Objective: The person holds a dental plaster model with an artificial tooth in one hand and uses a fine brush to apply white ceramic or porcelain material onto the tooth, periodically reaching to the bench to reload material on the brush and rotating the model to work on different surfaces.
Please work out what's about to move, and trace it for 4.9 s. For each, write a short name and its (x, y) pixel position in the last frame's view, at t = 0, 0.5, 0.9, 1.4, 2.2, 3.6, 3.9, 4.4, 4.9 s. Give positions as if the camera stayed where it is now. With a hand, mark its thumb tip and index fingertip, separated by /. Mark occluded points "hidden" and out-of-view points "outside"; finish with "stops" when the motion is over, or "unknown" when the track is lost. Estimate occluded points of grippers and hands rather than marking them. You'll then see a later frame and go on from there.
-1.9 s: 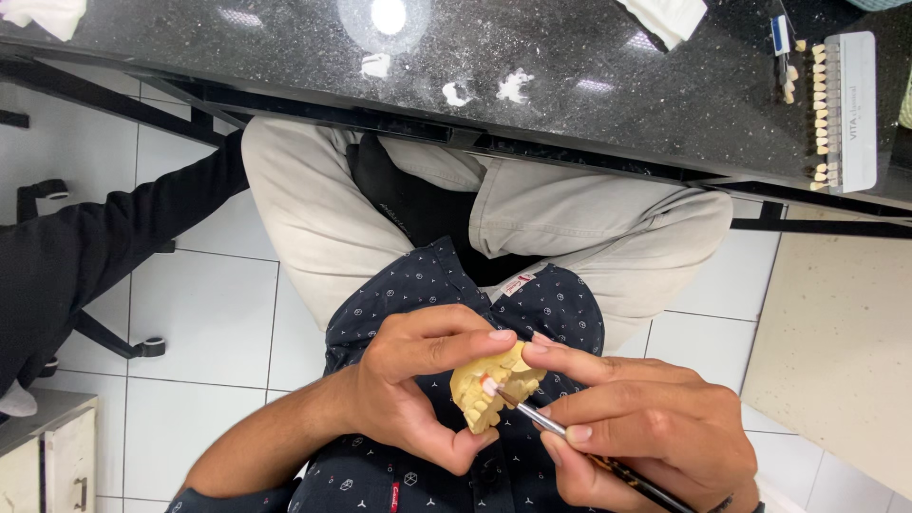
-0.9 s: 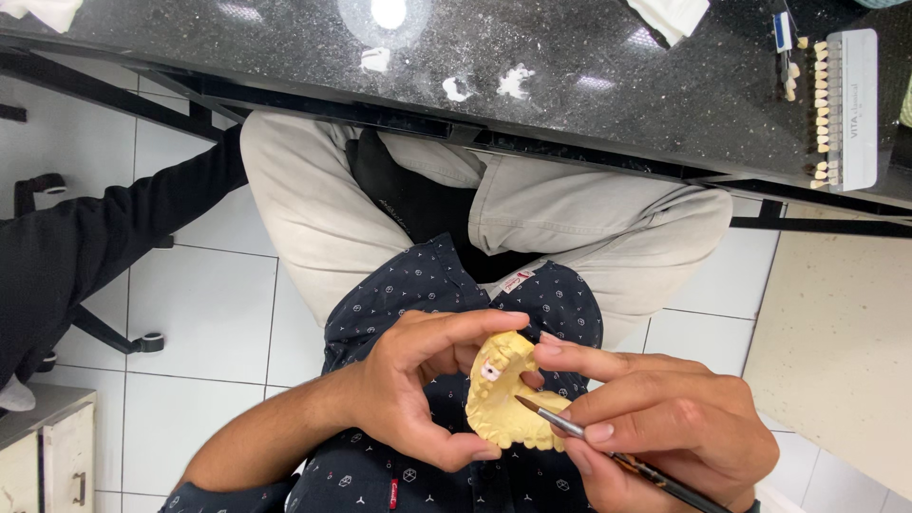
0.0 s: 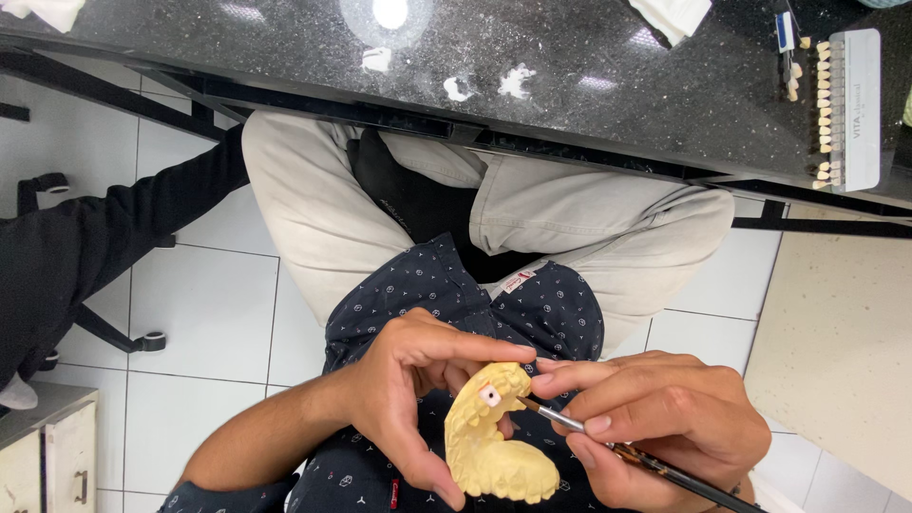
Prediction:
yellow dental plaster model: (489, 435) (491, 407) (489, 396) (496, 360) (480, 253) (463, 175) (443, 116) (440, 67) (437, 68)
fine black-handled brush: (656, 465) (646, 434) (644, 418) (651, 398) (729, 258) outside outside outside outside
left hand: (452, 498)/(527, 353) (466, 468)/(529, 337) (468, 457)/(528, 327) (476, 416)/(526, 310) (493, 294)/(499, 184) (429, 174)/(502, 148) (407, 111)/(484, 104) (405, 51)/(484, 63) (401, 56)/(480, 64)
right hand: (576, 425)/(597, 415) (570, 401)/(592, 395) (564, 382)/(585, 383) (582, 368)/(602, 358) (649, 221)/(662, 206) outside outside outside outside

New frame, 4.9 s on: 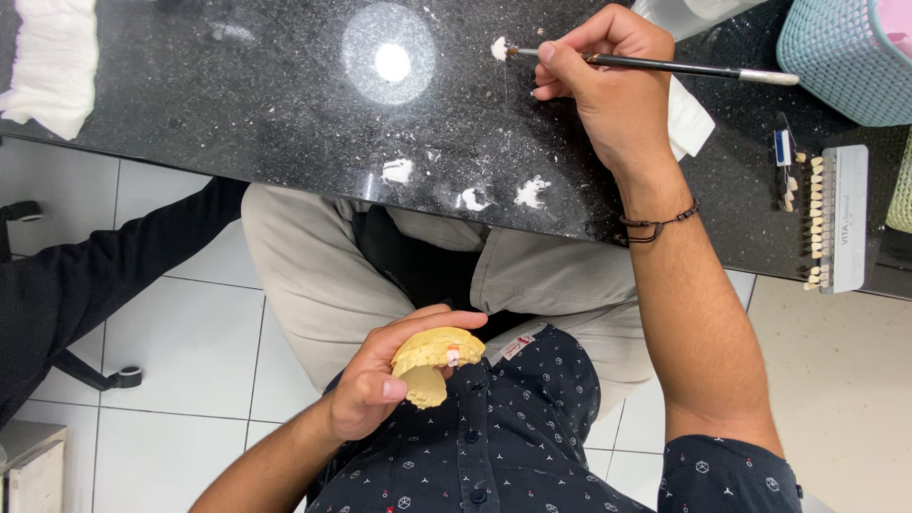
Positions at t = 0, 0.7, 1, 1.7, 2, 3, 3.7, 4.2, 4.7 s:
yellow dental plaster model: (435, 359) (411, 413) (443, 470) outside outside outside outside outside outside
fine black-handled brush: (650, 64) (619, 416) outside outside outside outside outside outside outside
left hand: (397, 387)/(479, 320) (391, 472)/(443, 355) outside/(480, 406) outside/(496, 445) outside/(501, 450) outside/(506, 463) outside/(510, 462) outside/(492, 476) outside/(494, 476)
right hand: (547, 43)/(560, 51) (533, 392)/(541, 382) (537, 493)/(550, 495) outside outside outside outside outside outside

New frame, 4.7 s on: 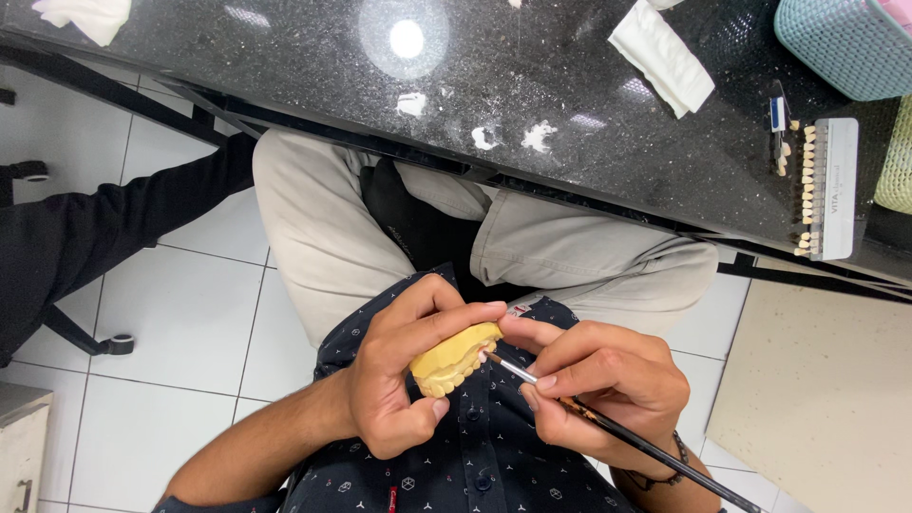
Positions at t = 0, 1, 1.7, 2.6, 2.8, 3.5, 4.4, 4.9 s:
yellow dental plaster model: (453, 358) (451, 359) (454, 362) (459, 370) (460, 371) (461, 373) (450, 354) (422, 316)
fine black-handled brush: (628, 435) (617, 442) (629, 441) (639, 445) (640, 448) (646, 442) (729, 361) outside
left hand: (430, 410)/(490, 302) (429, 410)/(488, 304) (430, 413)/(492, 309) (433, 420)/(500, 313) (433, 421)/(500, 314) (432, 423)/(505, 322) (412, 399)/(495, 316) (380, 350)/(470, 277)
right hand: (524, 383)/(551, 385) (526, 387)/(547, 386) (532, 388)/(556, 385) (536, 388)/(569, 388) (539, 391)/(572, 388) (539, 388)/(565, 391) (632, 296)/(653, 290) outside

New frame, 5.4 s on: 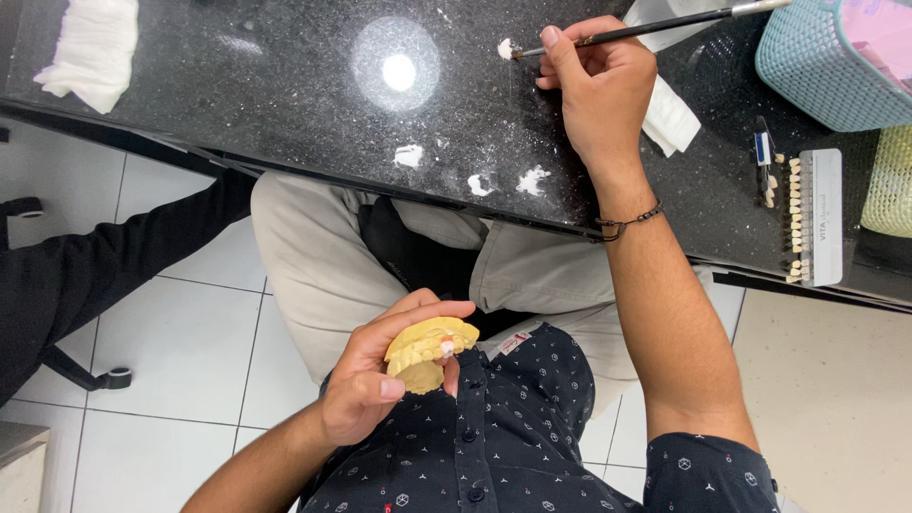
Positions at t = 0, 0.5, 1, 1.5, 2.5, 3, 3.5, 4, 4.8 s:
yellow dental plaster model: (428, 349) (429, 347) (418, 352) (471, 426) (484, 459) (486, 472) (487, 470) (486, 468) (489, 476)
fine black-handled brush: (648, 29) (648, 37) (644, 216) (656, 485) outside outside outside outside outside
left hand: (393, 385)/(468, 310) (398, 382)/(469, 307) (396, 399)/(453, 307) (455, 483)/(499, 368) outside/(514, 400) outside/(514, 412) outside/(514, 412) outside/(513, 408) outside/(517, 415)
right hand: (549, 29)/(554, 41) (554, 34)/(558, 42) (582, 200)/(585, 204) (561, 448)/(575, 443) (567, 481)/(580, 481) (561, 501)/(590, 506) (552, 492)/(580, 500) (552, 494)/(581, 498) (561, 506)/(589, 511)

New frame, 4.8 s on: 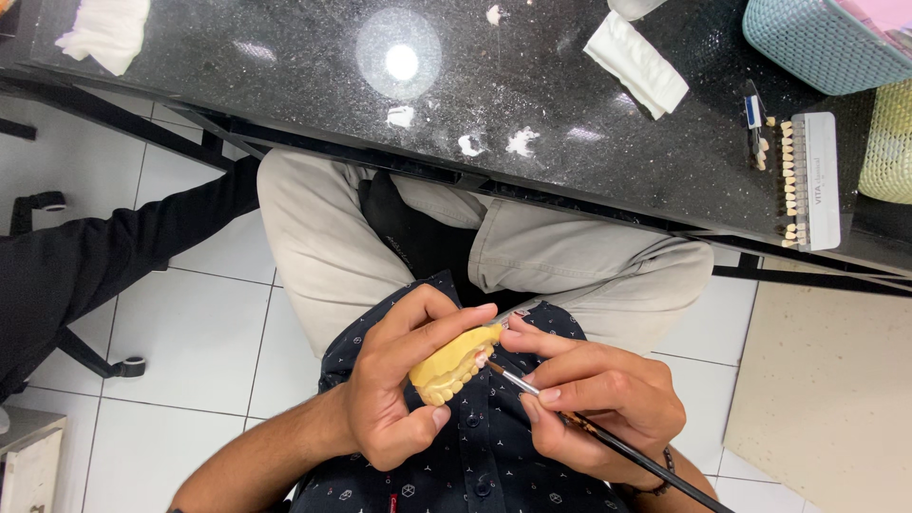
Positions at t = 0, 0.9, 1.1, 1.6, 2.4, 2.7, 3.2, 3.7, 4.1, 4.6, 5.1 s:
yellow dental plaster model: (452, 363) (449, 365) (450, 366) (438, 338) (422, 298) (423, 307) (429, 317) (447, 359) (448, 373) (455, 375) (458, 373)
fine black-handled brush: (617, 445) (612, 443) (616, 443) (856, 195) (769, 78) (712, 89) (743, 194) (621, 434) (635, 440) (628, 452) (622, 470)
left hand: (437, 415)/(481, 306) (434, 418)/(477, 306) (436, 418)/(480, 307) (409, 385)/(473, 294) (395, 340)/(456, 260) (396, 352)/(455, 266) (413, 367)/(457, 272) (429, 407)/(471, 304) (429, 421)/(478, 317) (435, 425)/(485, 319) (439, 427)/(488, 317)
right hand: (523, 395)/(546, 387) (516, 392)/(540, 387) (523, 394)/(546, 388) (809, 106)/(796, 120) (709, 32)/(707, 39) (652, 66)/(655, 61) (662, 162)/(672, 159) (521, 384)/(544, 382) (526, 389)/(549, 387) (530, 393)/(557, 394) (529, 402)/(556, 403)

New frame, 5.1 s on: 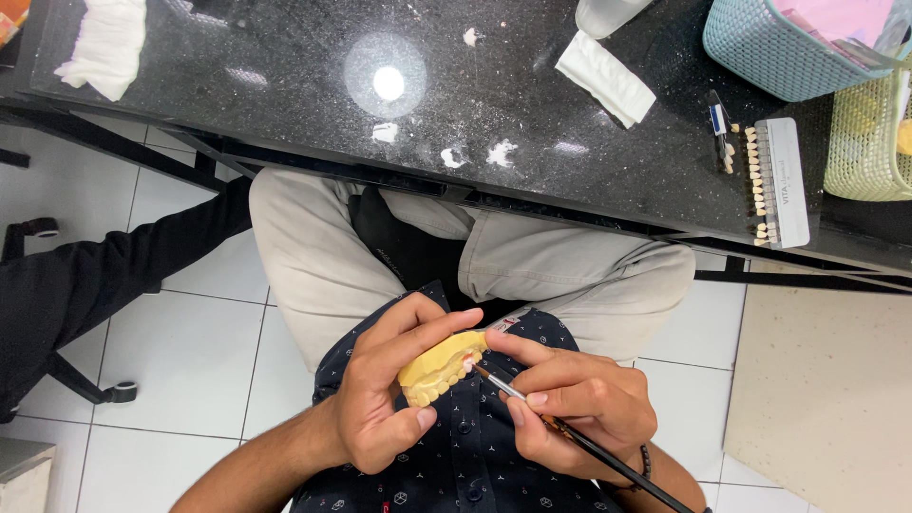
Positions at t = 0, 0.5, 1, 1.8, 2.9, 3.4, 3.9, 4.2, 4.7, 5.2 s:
fine black-handled brush: (601, 453) (603, 453) (602, 453) (604, 452) (613, 446) (613, 449) (611, 449) (617, 450) (618, 445) (588, 456)
left hand: (422, 420)/(468, 311) (425, 422)/(468, 311) (426, 423)/(467, 314) (428, 423)/(470, 317) (427, 421)/(476, 326) (428, 422)/(476, 324) (430, 421)/(479, 323) (432, 424)/(480, 324) (423, 427)/(480, 321) (409, 368)/(462, 339)
right hand: (511, 392)/(535, 390) (510, 391)/(538, 389) (511, 391)/(538, 391) (513, 395)/(540, 394) (516, 398)/(543, 393) (513, 396)/(541, 395) (516, 396)/(543, 396) (519, 398)/(545, 396) (522, 406)/(548, 397) (506, 415)/(527, 406)

